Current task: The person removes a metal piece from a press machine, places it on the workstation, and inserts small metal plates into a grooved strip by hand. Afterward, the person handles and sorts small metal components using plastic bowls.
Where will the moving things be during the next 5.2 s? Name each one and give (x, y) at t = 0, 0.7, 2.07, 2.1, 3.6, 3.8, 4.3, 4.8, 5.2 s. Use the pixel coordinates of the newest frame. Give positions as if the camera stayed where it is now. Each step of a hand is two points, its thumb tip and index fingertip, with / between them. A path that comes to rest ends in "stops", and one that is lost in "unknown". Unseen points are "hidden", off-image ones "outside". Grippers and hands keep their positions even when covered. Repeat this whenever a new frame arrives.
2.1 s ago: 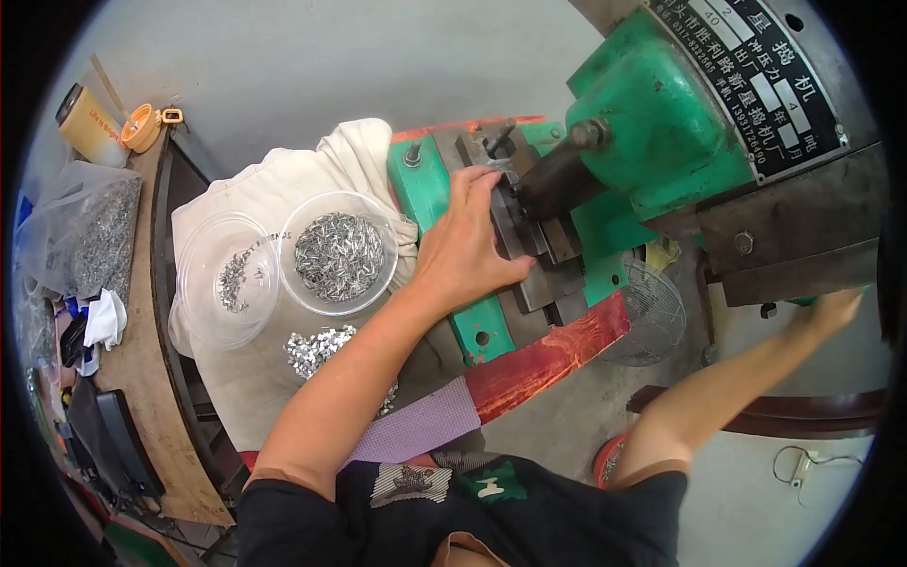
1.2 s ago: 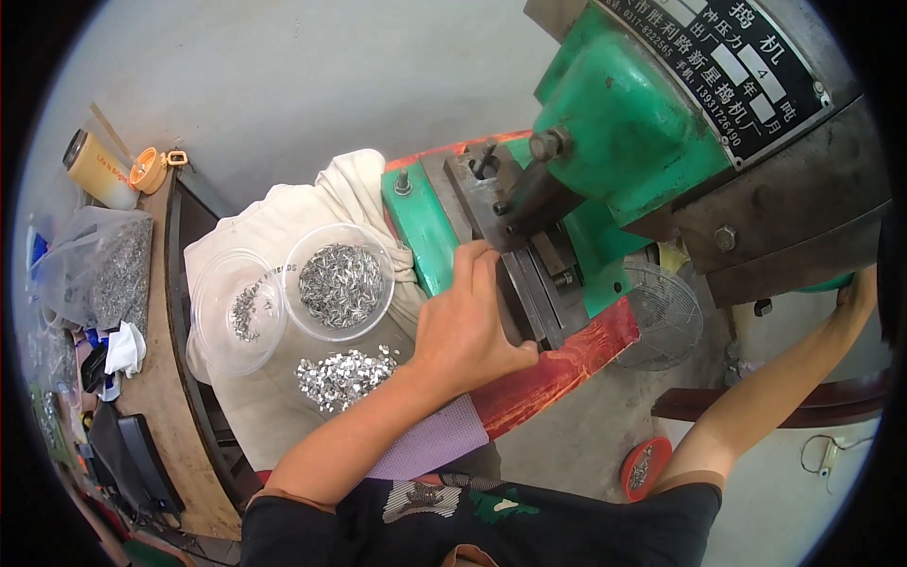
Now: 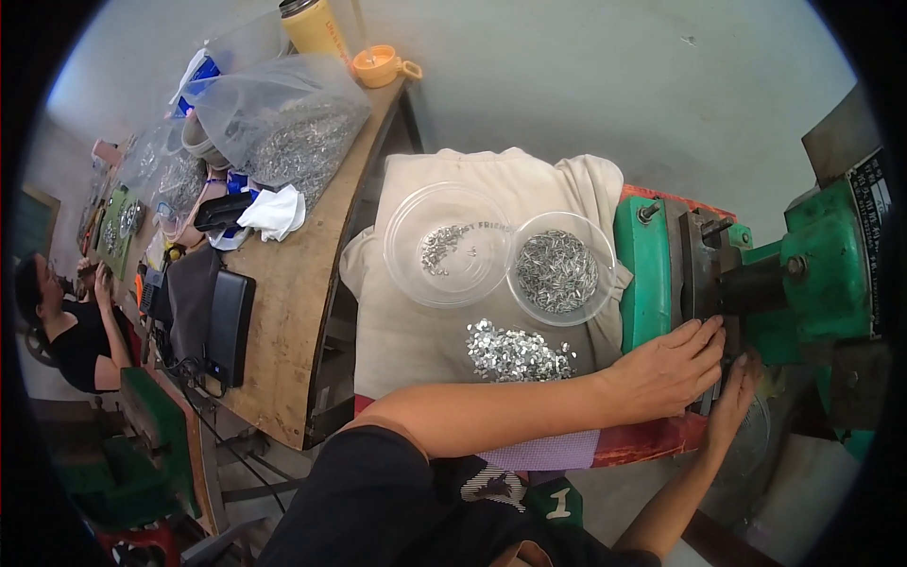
dark grooved metal strip with holes: (716, 376) (719, 375) (684, 455) (680, 453) (439, 218) (461, 364) (463, 442) (458, 439) (448, 436)
plain flat dark metal bar: hidden hidden (686, 482) (682, 480) (530, 357) (575, 429) (597, 425) (581, 423) (581, 423)
left hand: (687, 399)/(707, 353) (694, 389)/(709, 353) (679, 466)/(699, 439) (679, 461)/(694, 432) (453, 249)/(461, 230) (445, 380)/(465, 372) (448, 459)/(453, 434) (447, 453)/(448, 429) (436, 433)/(432, 415)
right hand: (741, 361)/(738, 351) (742, 357)/(741, 337) (682, 485)/(688, 463) (677, 483)/(685, 461) (584, 335)/(588, 345) (620, 418)/(616, 424) (625, 423)/(643, 416) (495, 430)/(500, 418) (469, 431)/(463, 417)

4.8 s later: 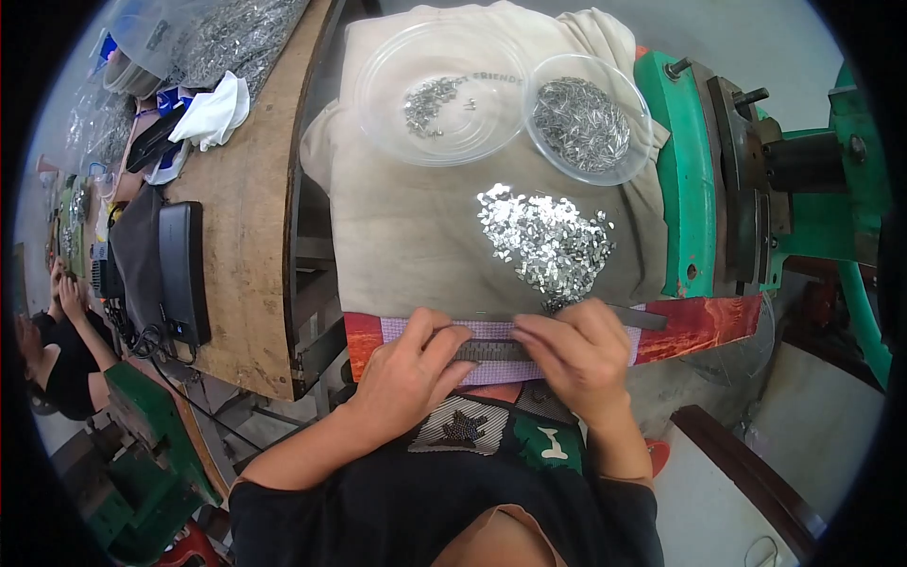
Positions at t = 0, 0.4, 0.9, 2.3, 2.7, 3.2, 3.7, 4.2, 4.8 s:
left hand: (467, 369)/(465, 338) (451, 346)/(444, 323) (489, 314)/(513, 276) (467, 303)/(469, 283) (472, 304)/(474, 290) (432, 307)/(436, 292) (452, 308)/(457, 294) (468, 310)/(473, 299) (465, 311)/(465, 300)
right hand: (524, 331)/(530, 316) (491, 337)/(483, 320) (611, 185)/(618, 166) (517, 299)/(523, 283) (518, 316)/(520, 297) (500, 346)/(503, 335) (516, 313)/(518, 300) (513, 288)/(511, 276) (515, 341)/(515, 325)

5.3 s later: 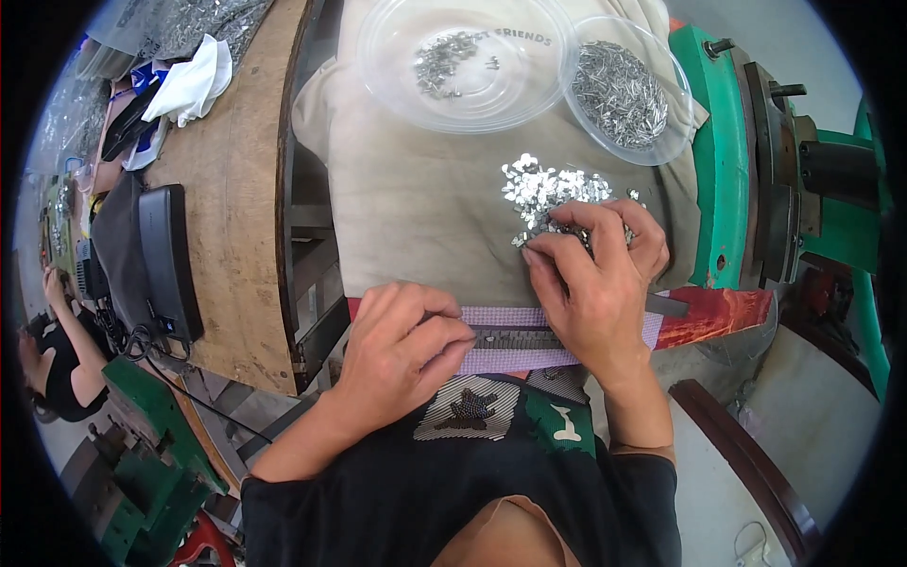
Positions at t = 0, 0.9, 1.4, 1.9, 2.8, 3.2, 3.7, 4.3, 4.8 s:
left hand: (457, 348)/(461, 337) (483, 354)/(476, 338) (480, 352)/(479, 338) (475, 356)/(468, 339) (489, 355)/(481, 336) (493, 354)/(501, 334) (497, 348)/(496, 339) stops
right hand: (537, 260)/(543, 250) (530, 352)/(535, 343) (539, 266)/(542, 255) (508, 352)/(510, 341) (551, 250)/(556, 244) (538, 350)/(540, 335) (541, 270)/(544, 263) (546, 270)/(553, 264) (541, 351)/(545, 343)

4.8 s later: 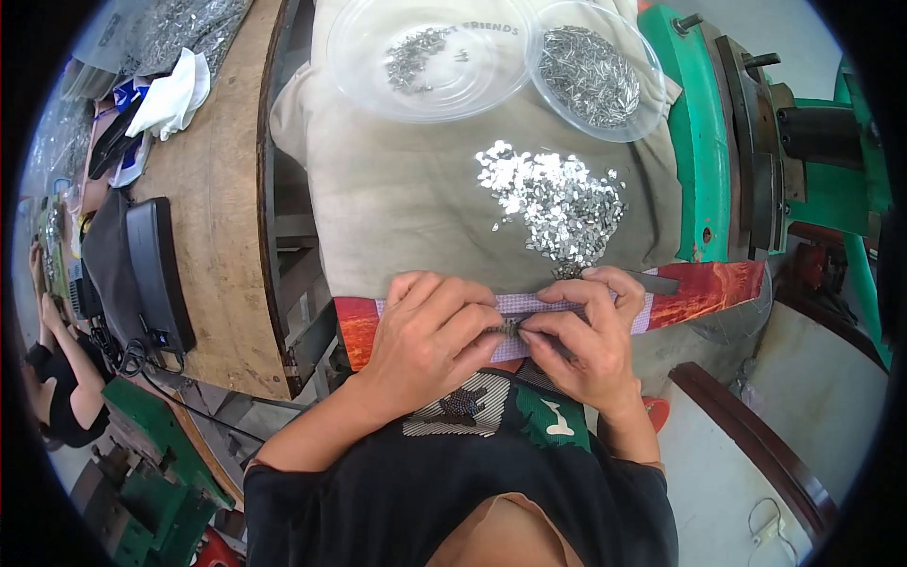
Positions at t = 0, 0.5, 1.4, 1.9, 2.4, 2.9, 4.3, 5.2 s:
dark grooved metal strip with holes: (510, 326) (496, 331) (482, 298) (507, 284) (495, 299) (496, 305) stops
left hand: (492, 340)/(488, 323) (479, 349)/(482, 314) (454, 320)/(462, 284) (491, 276)/(499, 261) (458, 271)/(467, 257) (454, 274)/(463, 263) (437, 241)/(448, 223) (438, 241)/(450, 223)
right hand: (532, 338)/(534, 329) (513, 346)/(520, 325) (501, 317)/(504, 298) (535, 292)/(527, 290) (525, 267)/(524, 253) (510, 325)/(509, 313) (535, 289)/(538, 276) (527, 272)/(530, 263)

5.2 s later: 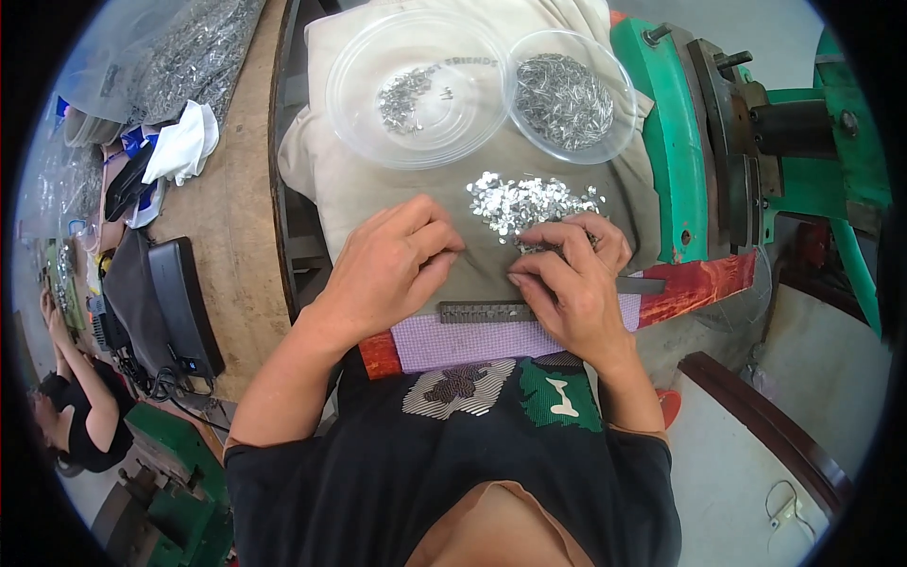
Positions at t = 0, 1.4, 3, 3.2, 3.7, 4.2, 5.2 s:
left hand: (439, 262)/(448, 246) (477, 328)/(481, 315) (477, 330)/(481, 317) (479, 331)/(483, 316) (495, 326)/(498, 313) (488, 325)/(491, 314) (476, 336)/(476, 317)
right hand: (521, 284)/(523, 276) (547, 311)/(548, 302) (534, 288)/(538, 279) (534, 292)/(537, 284) (533, 321)/(534, 308) (524, 276)/(521, 266) (531, 289)/(532, 277)

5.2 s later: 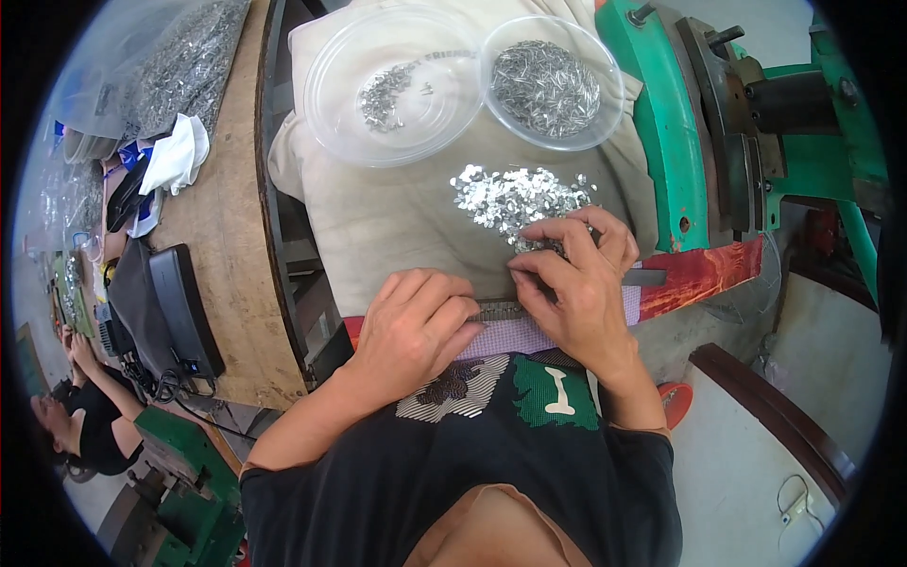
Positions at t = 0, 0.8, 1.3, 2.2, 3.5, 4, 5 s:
dark grooved metal strip with holes: (502, 310) (502, 310) (497, 307) (489, 309) (491, 310) (492, 310) (469, 316)
left hand: (471, 332)/(468, 313) (469, 325)/(470, 308) (469, 324)/(470, 313) (454, 336)/(450, 309) (433, 337)/(445, 317) (434, 340)/(463, 312) (430, 336)/(430, 314)
right hand: (525, 282)/(525, 271) (530, 323)/(527, 312) (531, 327)/(524, 312) (526, 318)/(529, 309) (540, 324)/(547, 298) stops

